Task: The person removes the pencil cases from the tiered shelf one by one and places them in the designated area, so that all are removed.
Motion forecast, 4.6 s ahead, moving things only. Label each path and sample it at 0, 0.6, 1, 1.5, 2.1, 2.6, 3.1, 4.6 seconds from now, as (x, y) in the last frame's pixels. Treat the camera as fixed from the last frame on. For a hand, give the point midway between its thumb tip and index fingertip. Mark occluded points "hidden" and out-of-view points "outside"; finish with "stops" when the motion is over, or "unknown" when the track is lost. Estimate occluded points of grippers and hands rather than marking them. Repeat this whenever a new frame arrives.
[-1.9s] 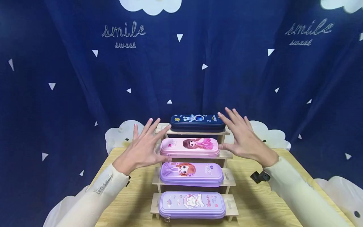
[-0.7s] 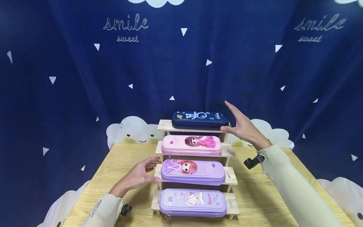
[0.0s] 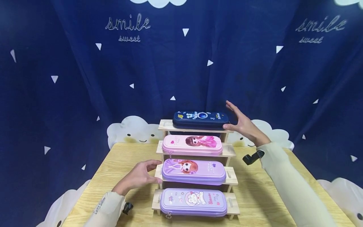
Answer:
navy astronaut pencil case: (201, 119) (201, 119) (201, 119) (200, 119) (213, 108) (260, 103) (274, 142) (249, 174)
right hand: (226, 114) (223, 115) (219, 117) (217, 120) (231, 116) (274, 120) (288, 157) (259, 188)

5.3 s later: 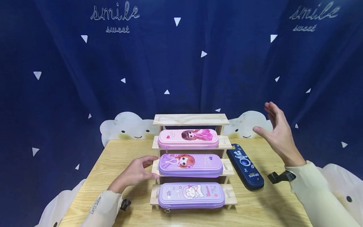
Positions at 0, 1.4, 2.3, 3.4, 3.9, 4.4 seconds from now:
pink princess pencil case: (188, 138) (188, 138) (188, 139) (201, 122) (238, 102) (271, 123)
right hand: (262, 115) (210, 131) (204, 137) (219, 126) (253, 112) (281, 133)

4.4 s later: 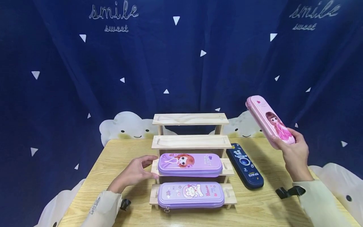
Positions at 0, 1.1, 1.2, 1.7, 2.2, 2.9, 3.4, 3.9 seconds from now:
pink princess pencil case: (271, 122) (259, 159) stops
right hand: (281, 132) (267, 167) (266, 168) (277, 154) (261, 124) (214, 148) (210, 158) (207, 162)

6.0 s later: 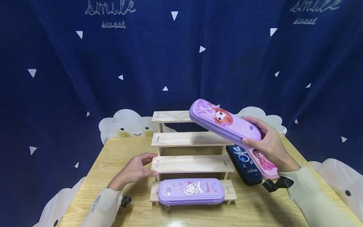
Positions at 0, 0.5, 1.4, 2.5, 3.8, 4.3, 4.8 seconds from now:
purple pencil case with red-haired girl: (225, 124) (270, 111) (277, 150) (276, 155) stops
right hand: (244, 128) (284, 120) (289, 154) (293, 145) (207, 176) (206, 185) (205, 189)

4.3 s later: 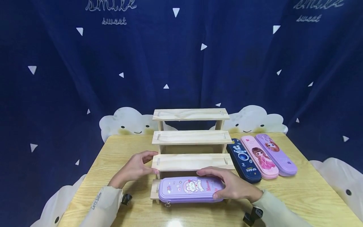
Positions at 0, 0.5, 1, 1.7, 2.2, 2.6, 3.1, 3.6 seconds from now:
lavender bunny pencil case: (192, 189) (191, 189) (192, 189) (198, 187) (256, 124) (294, 126) (295, 145) (290, 152)
right hand: (206, 183) (206, 188) (206, 188) (216, 184) (273, 132) (304, 132) (305, 149) (300, 154)

